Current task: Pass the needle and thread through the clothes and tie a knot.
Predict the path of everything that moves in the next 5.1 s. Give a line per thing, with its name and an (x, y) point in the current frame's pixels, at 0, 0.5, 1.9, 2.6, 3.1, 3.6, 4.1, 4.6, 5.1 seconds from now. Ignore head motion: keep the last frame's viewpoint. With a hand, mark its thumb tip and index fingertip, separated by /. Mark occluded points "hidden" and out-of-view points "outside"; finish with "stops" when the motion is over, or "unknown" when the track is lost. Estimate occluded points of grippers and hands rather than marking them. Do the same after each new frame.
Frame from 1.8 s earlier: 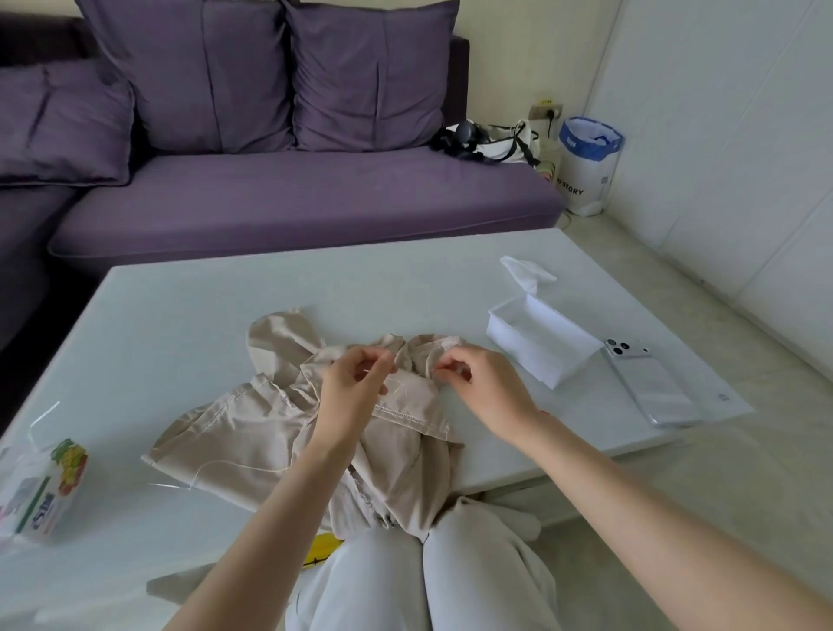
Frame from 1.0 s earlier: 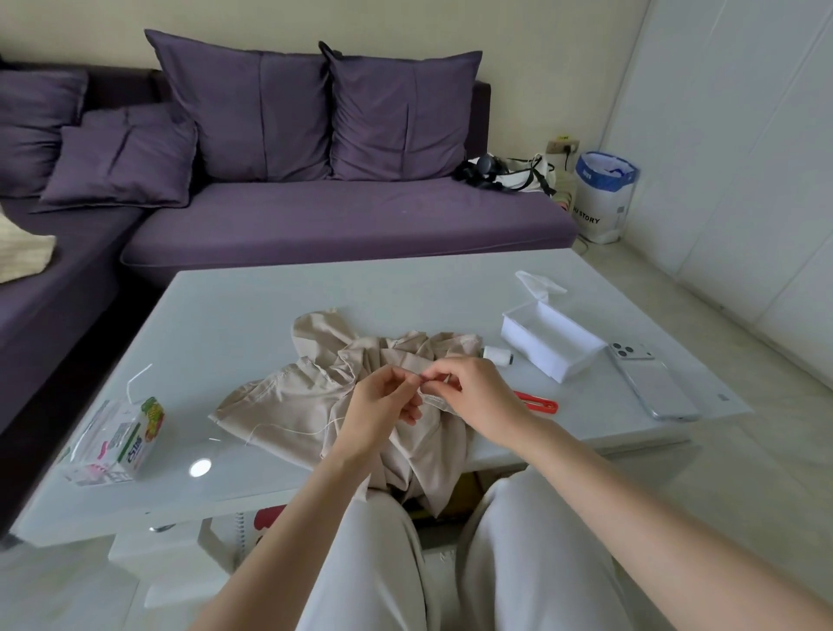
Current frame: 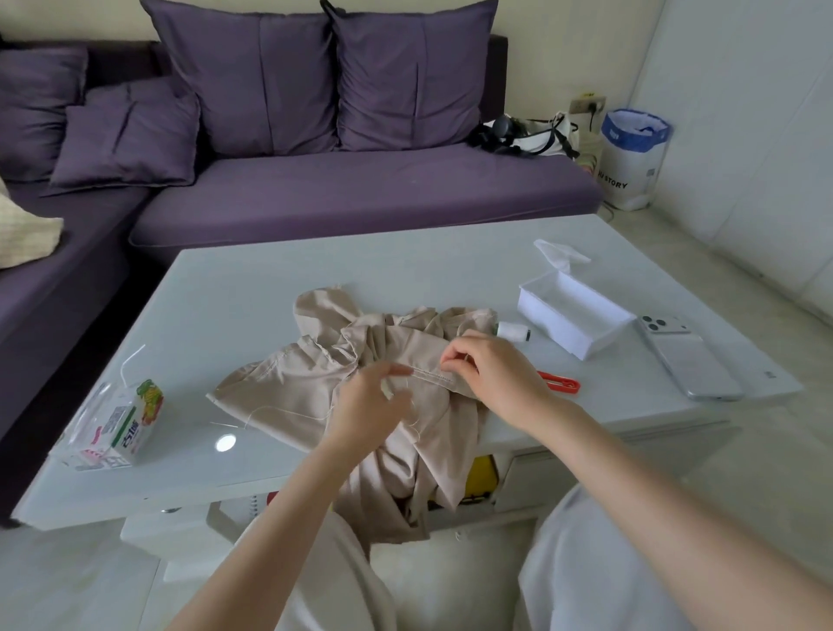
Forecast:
needle with white thread: (325, 414) (347, 400) stops
left hand: (405, 388)/(414, 373) (429, 376)/(434, 376) (420, 360)/(431, 363) (426, 358)/(436, 361) (427, 368)/(438, 362) (429, 378)/(436, 372) (426, 381)/(433, 374) (431, 367)/(443, 375) (423, 370)/(433, 381)
right hand: (442, 358)/(442, 367) (431, 362)/(431, 369) (424, 359)/(427, 350) (431, 350)/(428, 349) (438, 349)/(431, 352) (442, 349)/(434, 352) (439, 346)/(434, 349) (432, 348)/(429, 349) (433, 355)/(429, 360)

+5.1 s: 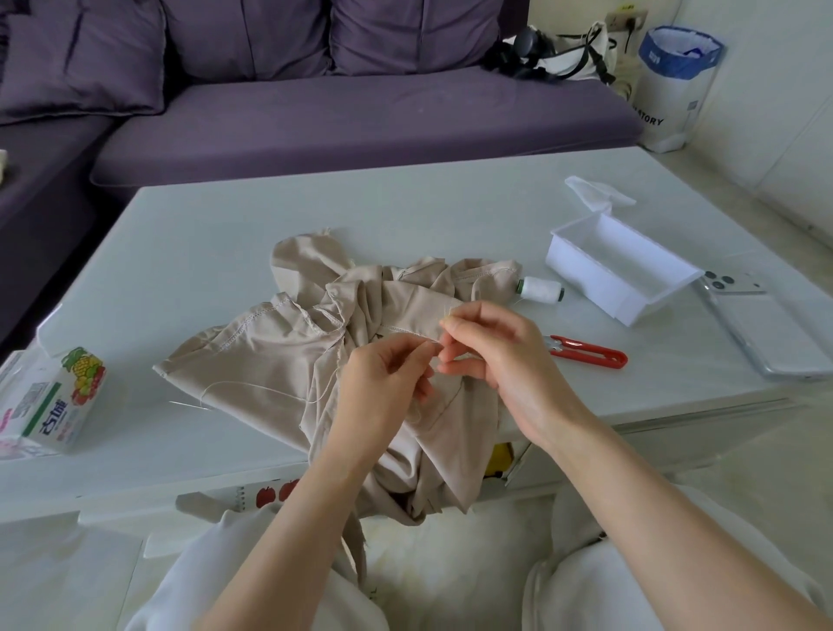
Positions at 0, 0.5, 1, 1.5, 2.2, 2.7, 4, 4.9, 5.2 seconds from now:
needle with white thread: (325, 384) (321, 392) (322, 388) (312, 383) (325, 371) (325, 365) (324, 367) (400, 322) (422, 339)
left hand: (429, 342)/(441, 356) (426, 339)/(440, 338) (437, 341)/(452, 342) (401, 317)/(404, 314) (450, 334)/(466, 342) (433, 322)/(449, 343) (428, 332)/(435, 338) (370, 323)/(384, 320) (374, 317)/(370, 334)
right hand: (443, 322)/(438, 329) (438, 367)/(432, 371) (435, 382)/(424, 384) (451, 341)/(440, 339) (451, 330)/(441, 326) (445, 325)/(437, 324) (441, 327)/(431, 321) (497, 313)/(494, 313) (507, 325)/(508, 319)

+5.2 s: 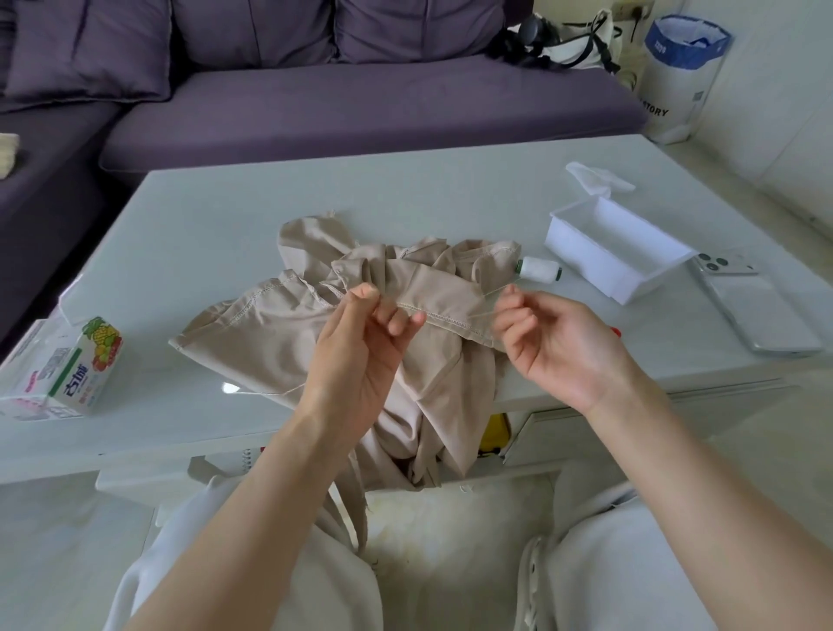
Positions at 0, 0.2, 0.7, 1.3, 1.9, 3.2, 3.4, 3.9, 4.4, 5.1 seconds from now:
needle with white thread: (423, 306) (449, 318) (472, 377) (507, 382) (460, 408) (471, 402) (478, 389) (485, 391) (482, 419) (498, 434)
left hand: (378, 286)/(374, 299) (391, 313)/(399, 322) (403, 370)/(406, 380) (461, 322)/(470, 343) (386, 315)/(393, 337) (520, 461)/(539, 489) (477, 456)/(502, 484) (421, 459)/(442, 480) (377, 436)/(389, 459) (327, 385)/(321, 423)
right hand: (503, 293)/(504, 288) (527, 297)/(522, 291) (586, 324)/(585, 316) (556, 381)/(542, 377) (468, 393)/(452, 448) (547, 347)/(523, 352) (562, 345)/(544, 350) (577, 365)/(569, 368) (598, 395)/(594, 399) (583, 444)/(583, 455)

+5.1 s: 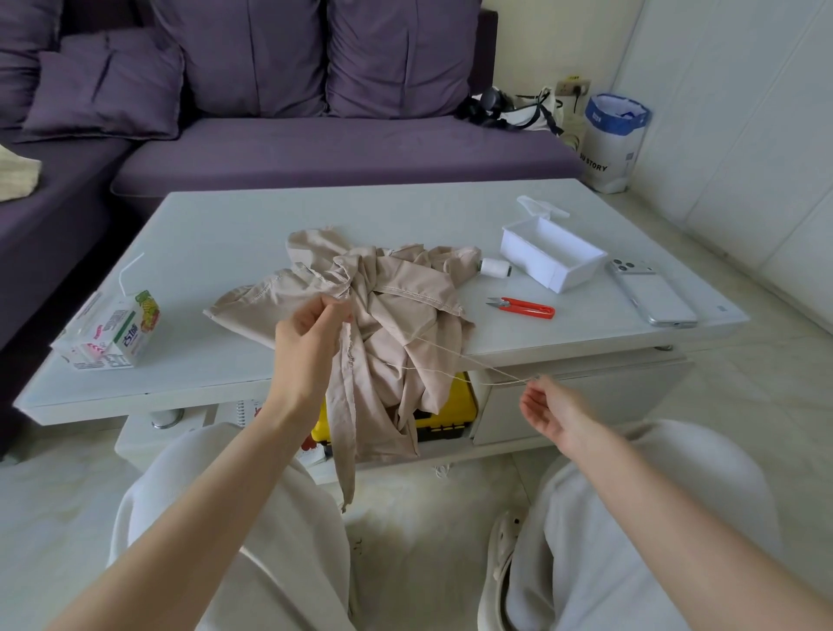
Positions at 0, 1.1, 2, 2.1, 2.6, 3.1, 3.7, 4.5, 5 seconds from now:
needle with white thread: (462, 358) (448, 400) (460, 352) (472, 348) (510, 332) (474, 306) (476, 307) (375, 310) (398, 302)
left hand: (349, 303)/(344, 327) (397, 339)/(409, 341) (425, 326)/(446, 334) (466, 339)/(486, 348) (432, 269)/(459, 299) (444, 281)/(459, 314) (413, 266)/(426, 301) (362, 271)/(374, 304) (274, 263)/(278, 276)
right hand: (528, 384)/(527, 389) (440, 355)/(425, 372) (457, 318)/(446, 328) (470, 314)/(460, 321) (538, 347)/(537, 350) (492, 269)/(483, 276) (495, 303)/(489, 319) (360, 278)/(348, 281) (444, 320)/(439, 331)

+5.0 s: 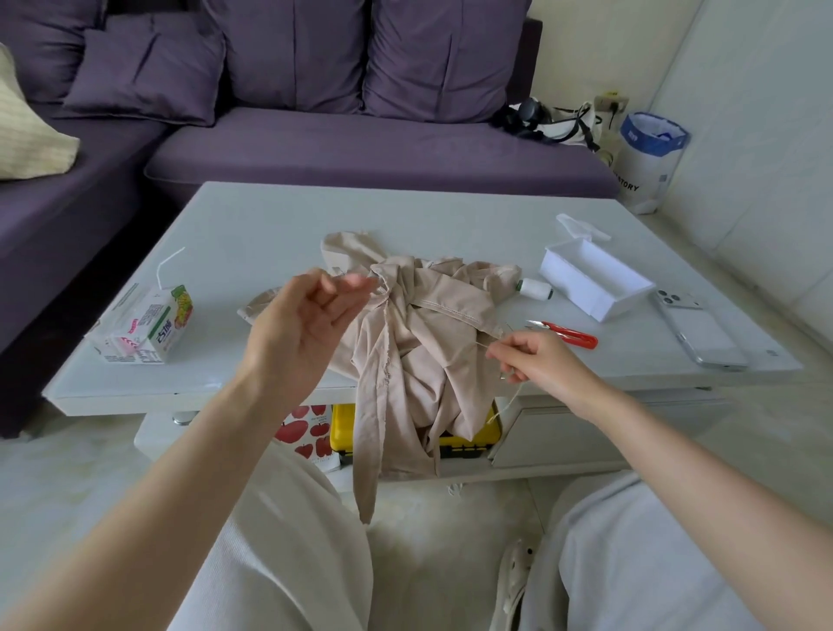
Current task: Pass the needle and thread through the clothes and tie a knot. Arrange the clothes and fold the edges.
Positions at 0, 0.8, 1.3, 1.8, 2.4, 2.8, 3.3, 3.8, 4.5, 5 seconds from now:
beige garment: (397, 338) (397, 338) (397, 338) (397, 338) (397, 338) (397, 338) (397, 338) (397, 338) (428, 305) (412, 315)
needle with white thread: (449, 325) (464, 342) (473, 330) (458, 340) (488, 364) (481, 386) (489, 368) (539, 364) (466, 415) (454, 426)
left hand: (326, 276)/(333, 293) (419, 324)/(422, 314) (444, 322)/(456, 327) (379, 321)/(395, 326) (436, 379)/(445, 386) (428, 430)/(436, 440) (499, 362)/(495, 328) (534, 368)/(542, 382) (489, 333)/(495, 322) (397, 309)/(373, 285)
right hand: (490, 345)/(484, 357) (494, 323)/(493, 337) (509, 328)/(503, 343) (532, 354)/(528, 364) (565, 348)/(555, 358) (574, 320)/(565, 324) (536, 323)/(545, 316) (587, 313)/(583, 303) (566, 316)/(554, 312) (452, 330)/(454, 310)

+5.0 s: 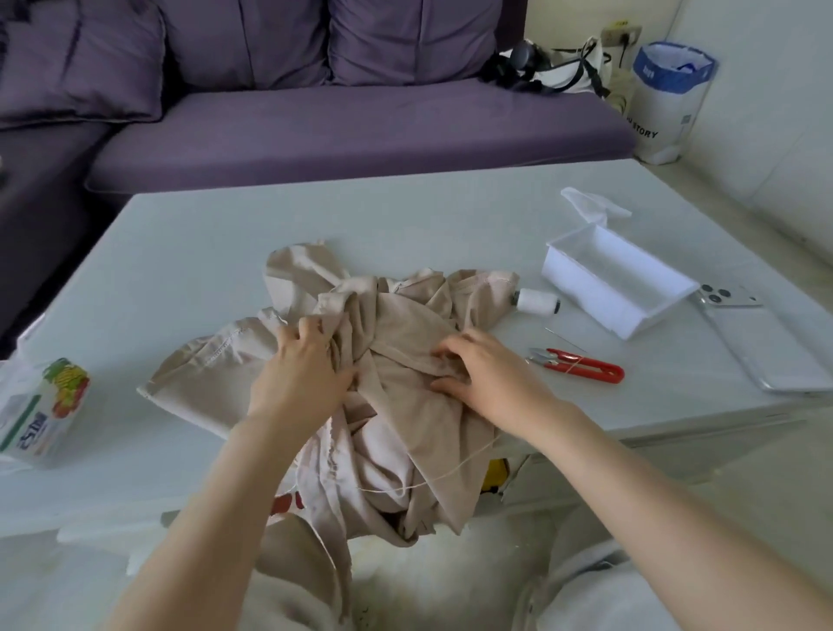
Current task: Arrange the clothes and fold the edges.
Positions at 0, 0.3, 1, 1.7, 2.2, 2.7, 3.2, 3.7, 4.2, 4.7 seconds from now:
beige garment: (362, 377) (350, 381) (341, 385) (383, 365) (359, 362) (371, 358) (371, 358) (371, 358) (369, 354) (342, 364)
needle with white thread: (458, 466) (458, 466) (458, 466) (458, 466) (458, 466) (397, 400) (450, 340) (578, 300) hidden hidden
left hand: (352, 357)/(319, 325) (316, 346)/(316, 352) (307, 351)/(306, 372) (392, 360)/(362, 318) (317, 329)/(301, 317) (360, 392)/(366, 373) (370, 347)/(391, 372) (591, 291)/(608, 310) (403, 402)/(376, 377) (278, 358)/(281, 322)
right hand: (427, 377)/(430, 346) (416, 353)/(394, 320) (357, 347)/(370, 301) (476, 307)/(473, 310) (438, 312)/(433, 284) (358, 417)/(365, 395) (505, 304)/(487, 320) (648, 255)/(618, 267) (469, 329)/(467, 277) (390, 347)/(375, 327)

